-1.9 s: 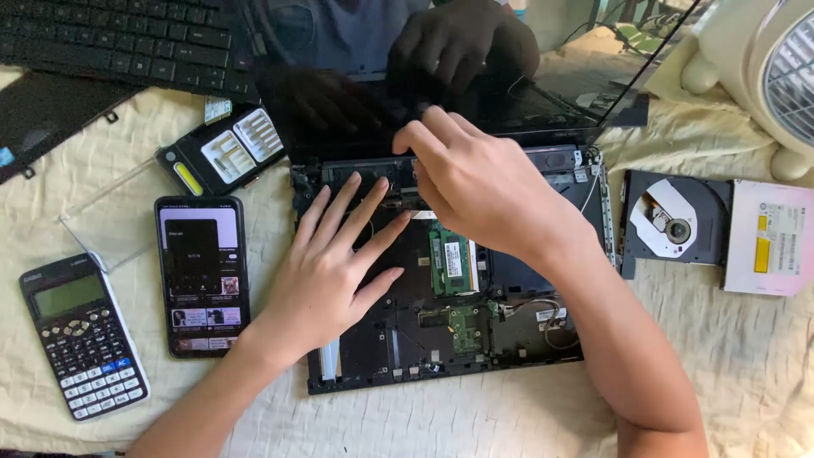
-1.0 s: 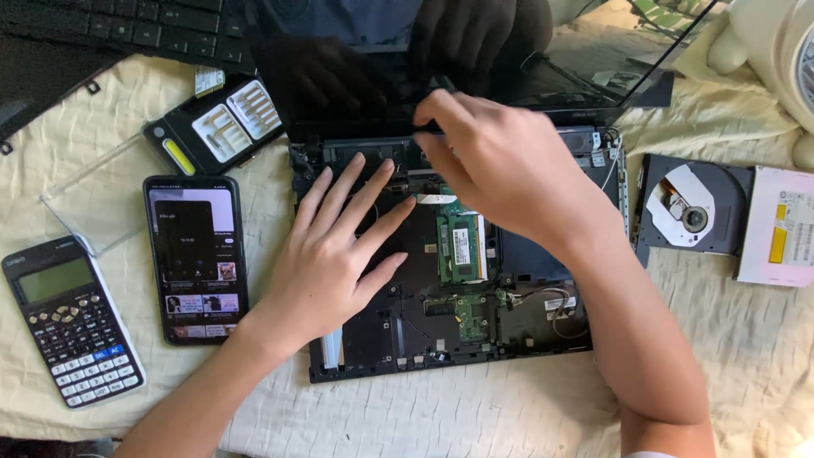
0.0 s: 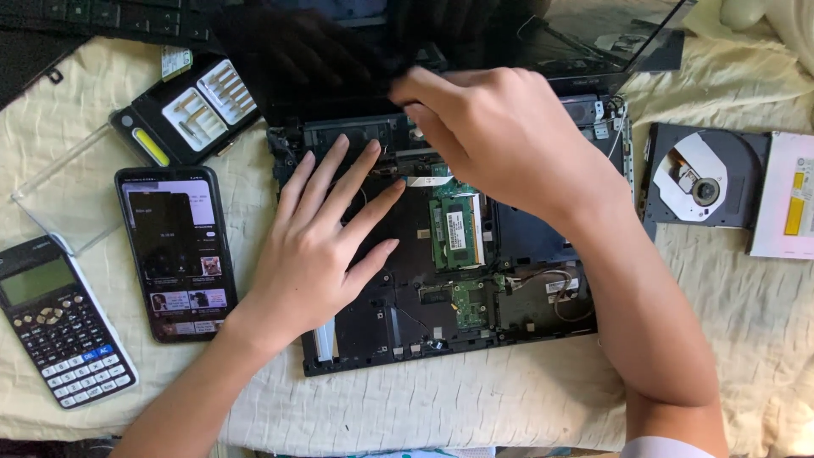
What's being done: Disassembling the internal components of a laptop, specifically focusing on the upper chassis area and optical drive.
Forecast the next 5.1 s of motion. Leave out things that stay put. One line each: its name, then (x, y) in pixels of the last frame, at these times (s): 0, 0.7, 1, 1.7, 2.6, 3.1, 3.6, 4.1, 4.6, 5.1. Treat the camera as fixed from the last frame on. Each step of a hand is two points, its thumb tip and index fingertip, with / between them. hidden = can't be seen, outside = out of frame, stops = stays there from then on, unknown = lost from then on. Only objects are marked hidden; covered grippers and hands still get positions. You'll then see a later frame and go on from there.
white precision screwdriver: (416, 132) hidden hidden hidden (525, 87) (481, 124) (477, 126) (480, 124) (499, 117) (520, 110)
right hand: (419, 108)/(400, 93) (428, 117)/(388, 83) (433, 117)/(395, 88) (411, 114)/(418, 107) (513, 79)/(506, 76) (481, 104)/(480, 98) (482, 108)/(480, 102) (491, 107)/(470, 86) (467, 103)/(517, 126) (488, 104)/(479, 94)

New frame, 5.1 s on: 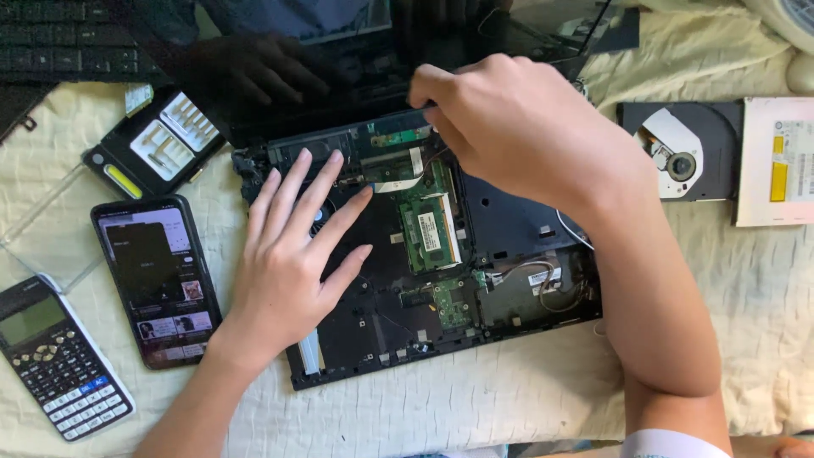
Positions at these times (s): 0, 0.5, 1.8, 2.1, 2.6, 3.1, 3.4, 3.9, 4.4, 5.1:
white precision screwdriver: (469, 110) (489, 99) (608, 187) (616, 192) (457, 260) (448, 253) (447, 254) (442, 258) (442, 258) (435, 258)
left hand: (371, 246)/(372, 189) (372, 247)/(373, 189) (372, 248)/(373, 191) (372, 246)/(373, 192) (393, 304)/(376, 258) (392, 275)/(383, 269) (389, 276)/(380, 270) (384, 266)/(374, 270) (389, 273)/(373, 270) (395, 311)/(363, 244)
right hand: (440, 107)/(432, 98) (480, 106)/(462, 90) (588, 189)/(582, 169) (589, 194)/(580, 177) (450, 248)/(442, 244) (438, 246)/(427, 238) (436, 246)/(425, 240) (430, 262)/(419, 247) (428, 258)/(417, 240) (430, 264)/(426, 237)

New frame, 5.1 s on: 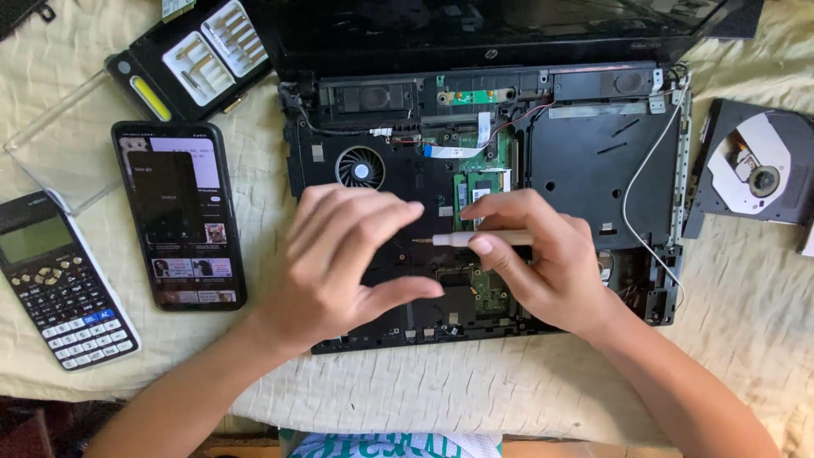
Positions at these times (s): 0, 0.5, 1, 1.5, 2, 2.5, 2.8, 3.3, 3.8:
white precision screwdriver: (483, 238) (555, 207) (403, 271) (455, 247) (675, 291) (605, 312) (596, 317) (606, 324) (604, 317)
left hand: (437, 290)/(411, 210) (355, 199)/(365, 174) (312, 173)/(328, 128) (330, 188)/(363, 155) (364, 192)/(371, 159) (367, 172)/(371, 150) (426, 213)/(438, 205) (524, 295)/(538, 270) (513, 292)/(529, 271)
right hand: (477, 243)/(476, 213) (523, 215)/(543, 193) (358, 274)/(378, 270) (405, 251)/(431, 250) (695, 284)/(704, 306) (573, 296)/(593, 308) (555, 304)/(577, 310) (565, 304)/(587, 313) (564, 301)/(580, 310)

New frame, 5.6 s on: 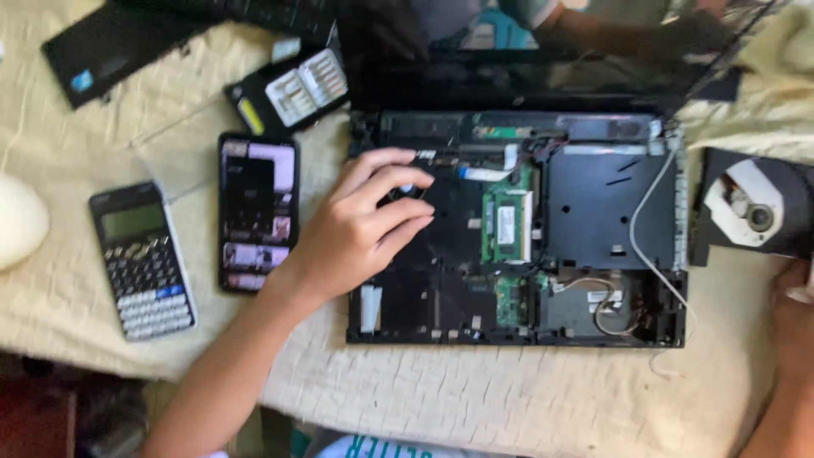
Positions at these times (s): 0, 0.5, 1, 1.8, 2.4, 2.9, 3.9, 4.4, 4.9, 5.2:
white precision screwdriver: hidden hidden outside (577, 132) (576, 133) (579, 128) (555, 128) (564, 115) (574, 101) (587, 128)
optical drive with open tray: (761, 206) (725, 229) (673, 263) (534, 208) (524, 206) (523, 206) (501, 207) (487, 215) (500, 211) (503, 214)
left hand: (432, 215)/(425, 212) (437, 221)/(437, 214) (427, 217)/(419, 214) (398, 180)/(389, 189) (391, 170)/(388, 184) (390, 169)/(384, 185) (365, 163)/(359, 171) (357, 162)/(351, 170) (356, 162)/(351, 168) (350, 162)/(353, 172)

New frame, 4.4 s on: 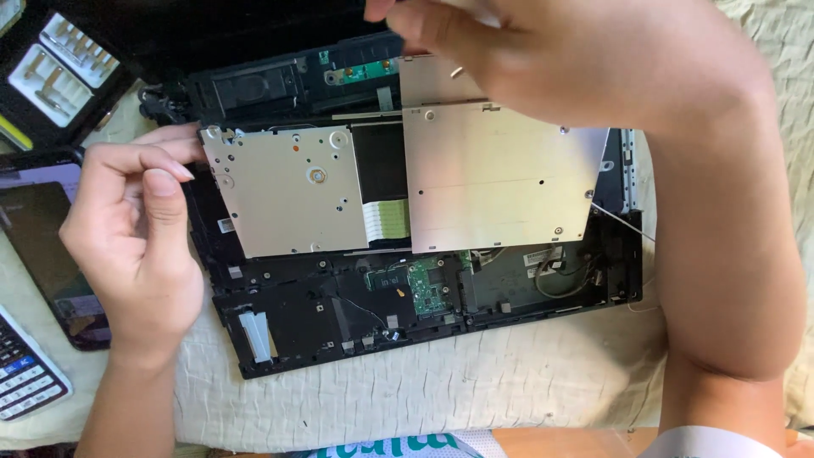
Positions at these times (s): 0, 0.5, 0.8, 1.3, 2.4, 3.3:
white precision screwdriver: (456, 34) (462, 9) (479, 56) (622, 216) hidden (654, 253)
optical drive with open tray: (407, 181) (409, 183) (407, 192) (342, 139) (453, 179) (403, 256)
left hand: (160, 169)/(177, 173) (153, 171)/(174, 172) (147, 172)/(177, 178) (114, 195)/(159, 193) (217, 188)/(232, 192) (274, 213)/(246, 212)

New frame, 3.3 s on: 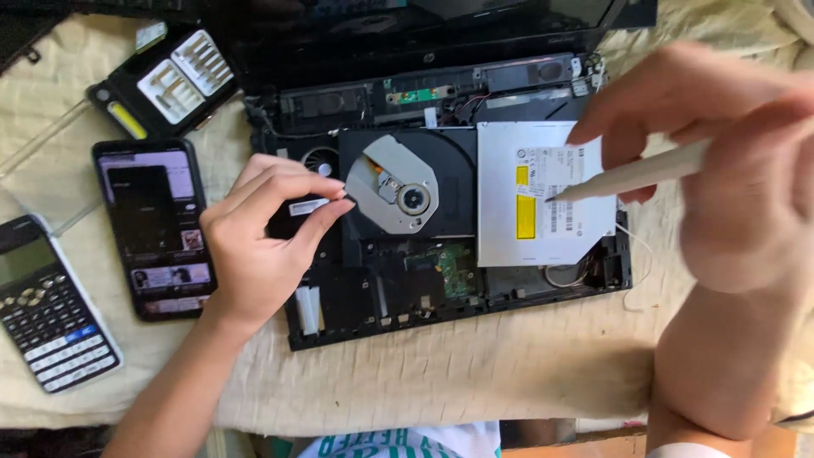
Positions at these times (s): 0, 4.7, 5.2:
left hand: (351, 195)/(334, 191) (363, 201)/(353, 197) (359, 199)/(351, 196)

